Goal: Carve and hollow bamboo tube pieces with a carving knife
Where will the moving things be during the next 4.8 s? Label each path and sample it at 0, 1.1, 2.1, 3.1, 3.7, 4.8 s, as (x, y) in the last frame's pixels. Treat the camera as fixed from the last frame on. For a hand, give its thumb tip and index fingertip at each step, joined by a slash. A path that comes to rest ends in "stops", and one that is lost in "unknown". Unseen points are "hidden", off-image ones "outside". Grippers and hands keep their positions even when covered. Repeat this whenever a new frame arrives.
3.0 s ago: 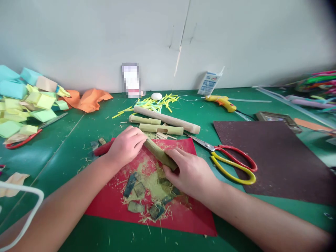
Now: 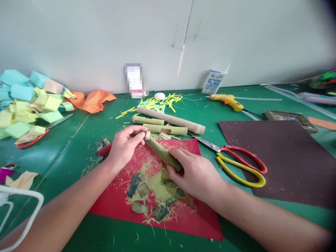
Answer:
left hand: (145, 134)/(147, 130) (147, 139)/(150, 136) (152, 144)/(156, 144) (148, 143)/(151, 136) (147, 140)/(150, 134) (144, 140)/(145, 136)

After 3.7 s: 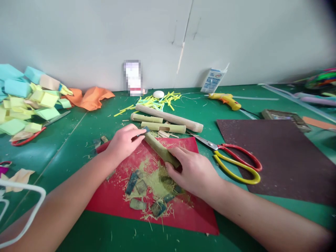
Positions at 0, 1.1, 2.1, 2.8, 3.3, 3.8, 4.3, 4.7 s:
small dark sandpaper piece: (144, 131) (142, 134) (134, 127) (136, 127) (145, 136) stops
left hand: (145, 138)/(149, 133) (143, 138)/(143, 134) (132, 124)/(134, 127) (134, 126)/(135, 126) (144, 136)/(146, 134) (147, 139)/(151, 138) (147, 140)/(151, 140) (150, 143)/(154, 144)

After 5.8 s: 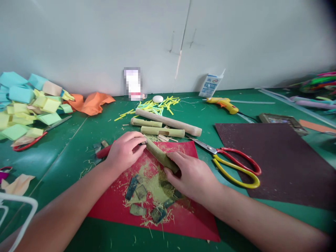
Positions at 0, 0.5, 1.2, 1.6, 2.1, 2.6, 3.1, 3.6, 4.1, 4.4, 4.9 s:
small dark sandpaper piece: (143, 143) (144, 145) (143, 143) (142, 142) (163, 165) (166, 160) stops
left hand: (144, 144)/(147, 141) (147, 148)/(148, 141) (139, 145)/(149, 139) (138, 145)/(146, 139) (157, 168)/(170, 153) (163, 164)/(164, 151) (160, 162)/(164, 160) (161, 160)/(165, 158) (158, 158)/(160, 159) (160, 161)/(162, 161) (161, 163)/(162, 161)
right hand: (169, 169)/(170, 165) (169, 168)/(171, 165) (170, 168)/(171, 166) (170, 168)/(171, 165) (166, 170)/(165, 159) (172, 161)/(171, 166) (171, 166)/(172, 169) (170, 168)/(173, 169) (171, 170)/(167, 167) (170, 170)/(169, 167) (170, 166)/(173, 167)

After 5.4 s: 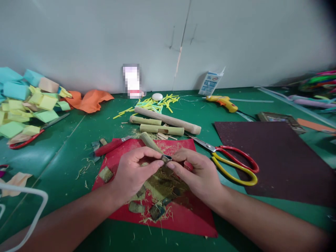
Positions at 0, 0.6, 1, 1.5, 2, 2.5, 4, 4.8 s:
green bamboo tube: (156, 149) (156, 149) (156, 149) (156, 149) (161, 154) stops
small dark sandpaper piece: (166, 159) (165, 161) (166, 159) (167, 162) (146, 137) (149, 141) (149, 141) (145, 138)
left hand: (161, 161)/(160, 158) (163, 160)/(162, 160) (162, 159)/(159, 157) (165, 163)/(162, 162) (141, 140)/(145, 140) (143, 144)/(151, 141) (148, 148)/(154, 141) (147, 144)/(152, 140)
right hand: (169, 164)/(173, 167) (170, 162)/(174, 169) (170, 163)/(174, 171) (172, 163)/(178, 175) (166, 166)/(165, 155) stops

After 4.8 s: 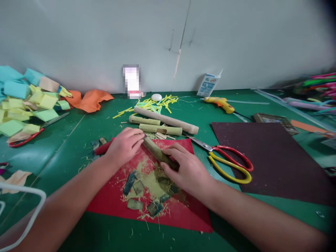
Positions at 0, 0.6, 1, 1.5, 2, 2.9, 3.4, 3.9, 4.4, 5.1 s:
small dark sandpaper piece: (144, 138) (149, 142) (150, 143) (149, 141) (154, 147) (147, 140) (156, 150) (144, 136) (159, 151) (151, 141)
left hand: (146, 144)/(151, 139) (148, 147)/(153, 142) (149, 147)/(154, 143) (148, 146)/(153, 143) (149, 148)/(154, 144) (149, 148)/(154, 146) (148, 148)/(154, 146) (147, 146)/(152, 144) (150, 151)/(156, 148) (144, 143)/(149, 141)

